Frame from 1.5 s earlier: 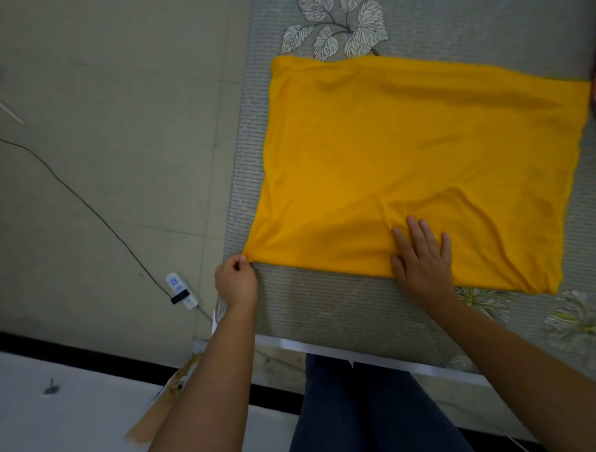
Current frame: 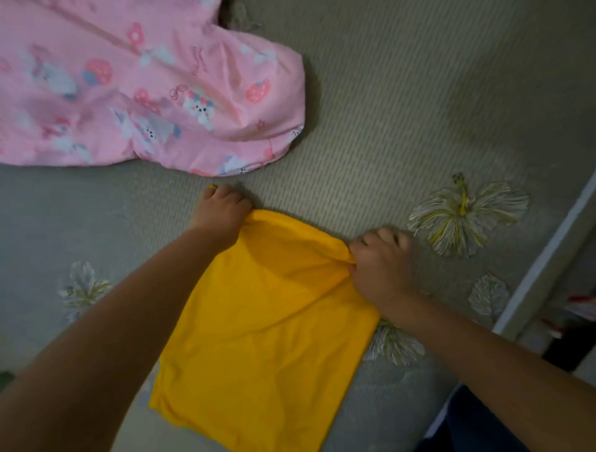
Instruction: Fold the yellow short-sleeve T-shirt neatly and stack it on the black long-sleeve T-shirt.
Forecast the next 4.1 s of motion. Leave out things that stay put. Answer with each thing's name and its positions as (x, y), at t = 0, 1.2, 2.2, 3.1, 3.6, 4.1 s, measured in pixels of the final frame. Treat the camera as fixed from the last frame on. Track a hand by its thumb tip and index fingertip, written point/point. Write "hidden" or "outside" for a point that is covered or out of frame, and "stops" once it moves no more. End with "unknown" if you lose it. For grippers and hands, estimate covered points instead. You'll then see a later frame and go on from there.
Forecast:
yellow short-sleeve T-shirt: (270, 331) (247, 365) (295, 375) hidden hidden hidden
left hand: (241, 210)/(245, 199) (175, 419)/(172, 385) (284, 440)/(283, 422) unknown
right hand: (360, 275)/(362, 266) outside (363, 432)/(363, 398) unknown

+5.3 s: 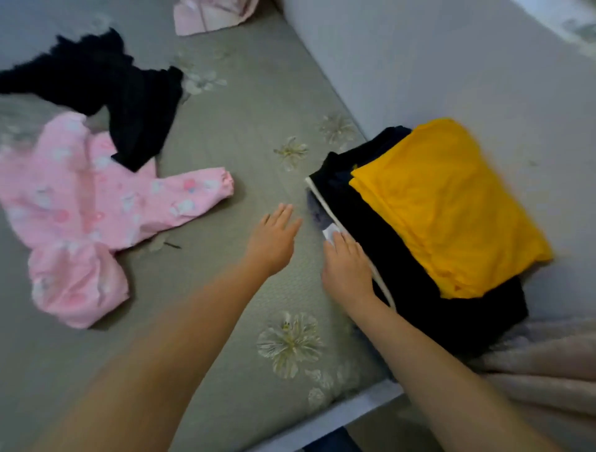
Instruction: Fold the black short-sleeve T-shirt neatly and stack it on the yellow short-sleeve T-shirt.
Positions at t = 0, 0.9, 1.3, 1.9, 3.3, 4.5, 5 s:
black short-sleeve T-shirt with chest logo: (140, 107) (140, 107) (140, 107) (152, 151) (204, 313) (218, 338) (221, 351)
left hand: (290, 235)/(299, 209) outside (89, 239)/(84, 228) (81, 239)/(82, 229) (141, 389)/(140, 388) outside outside
right hand: (326, 259)/(326, 231) (85, 204)/(94, 185) (116, 179)/(120, 165) (138, 227)/(138, 227) (194, 428)/(182, 421) outside/(116, 439) (144, 377)/(127, 354)

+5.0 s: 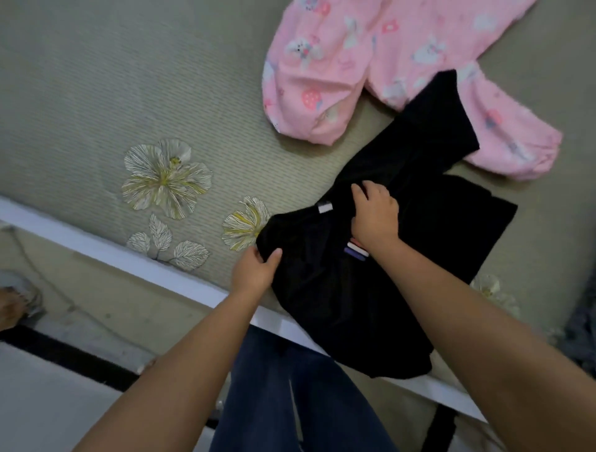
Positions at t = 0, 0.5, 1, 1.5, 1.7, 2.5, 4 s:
black short-sleeve T-shirt with chest logo: (382, 247) (373, 240) (385, 250) outside hidden hidden (353, 83)
left hand: (277, 246)/(265, 250) (250, 197)/(252, 199) (259, 38)/(269, 61) unknown
right hand: (355, 216)/(353, 181) (371, 189)/(364, 183) (487, 166)/(506, 161) unknown

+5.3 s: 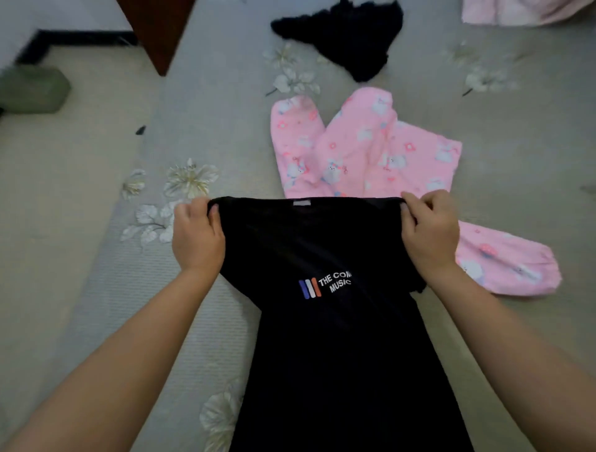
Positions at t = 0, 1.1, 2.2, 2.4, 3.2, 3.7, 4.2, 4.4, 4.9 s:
black short-sleeve T-shirt with chest logo: (335, 336) hidden (80, 378) (115, 328) (172, 288) (175, 292) (183, 292) (174, 292) (168, 293)

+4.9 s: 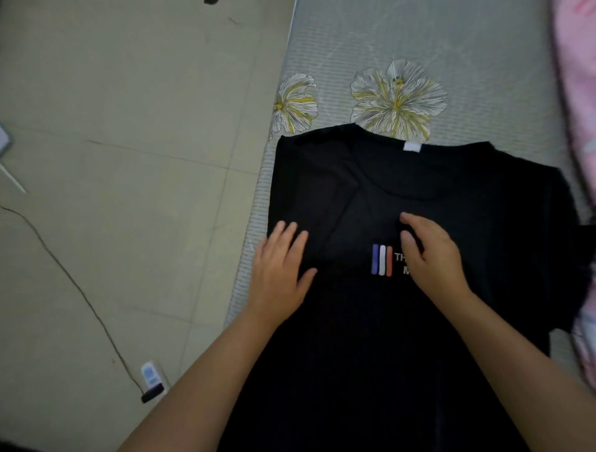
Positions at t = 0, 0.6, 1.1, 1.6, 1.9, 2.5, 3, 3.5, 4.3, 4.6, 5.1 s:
black short-sleeve T-shirt with chest logo: (396, 312) (376, 308) (367, 300) (385, 315) (384, 339) (384, 335) (377, 333) (393, 329) (429, 330) (426, 330) (436, 327)
left hand: (306, 280)/(298, 242) (285, 281)/(278, 259) (284, 278)/(289, 257) (286, 279)/(286, 259) (296, 297)/(303, 263) (393, 287)/(386, 249) (389, 288)/(385, 251) (464, 207)/(445, 188) (552, 193)/(551, 162) (491, 215)/(482, 209) (538, 239)/(557, 223)
right hand: (402, 232)/(399, 212) (355, 187)/(350, 171) (286, 141)/(277, 113) (429, 258)/(433, 234) (572, 325)/(585, 324) (569, 269)/(542, 273) (486, 324)/(496, 274) (506, 335)/(493, 313) (518, 331)/(535, 314) (573, 322)/(539, 318) (528, 315)/(535, 298)

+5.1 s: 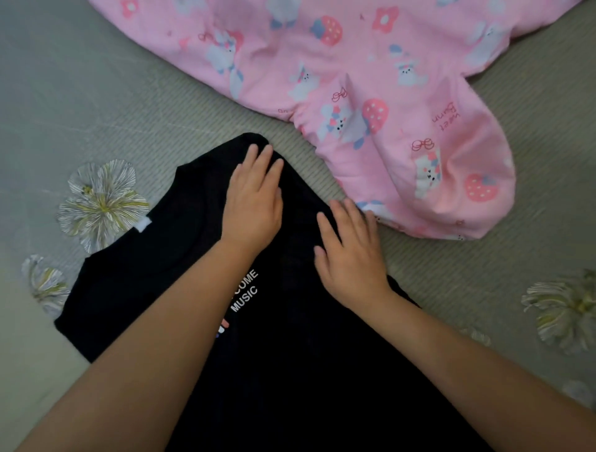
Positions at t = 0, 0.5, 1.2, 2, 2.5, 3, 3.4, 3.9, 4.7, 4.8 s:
black short-sleeve T-shirt with chest logo: (279, 331) (282, 333) (287, 355) (310, 431) (309, 405) (306, 401) outside outside (299, 363) (300, 360)
left hand: (273, 191)/(274, 164) (283, 191)/(273, 157) (286, 379)/(263, 352) outside outside outside outside outside (119, 399)/(119, 385) (120, 393)/(113, 379)
right hand: (322, 250)/(324, 225) (312, 256)/(328, 217) (311, 259)/(315, 217) (584, 422)/(566, 374) outside (537, 450)/(490, 438) outside (530, 448)/(498, 411) (338, 206)/(333, 190) (334, 198)/(329, 182)

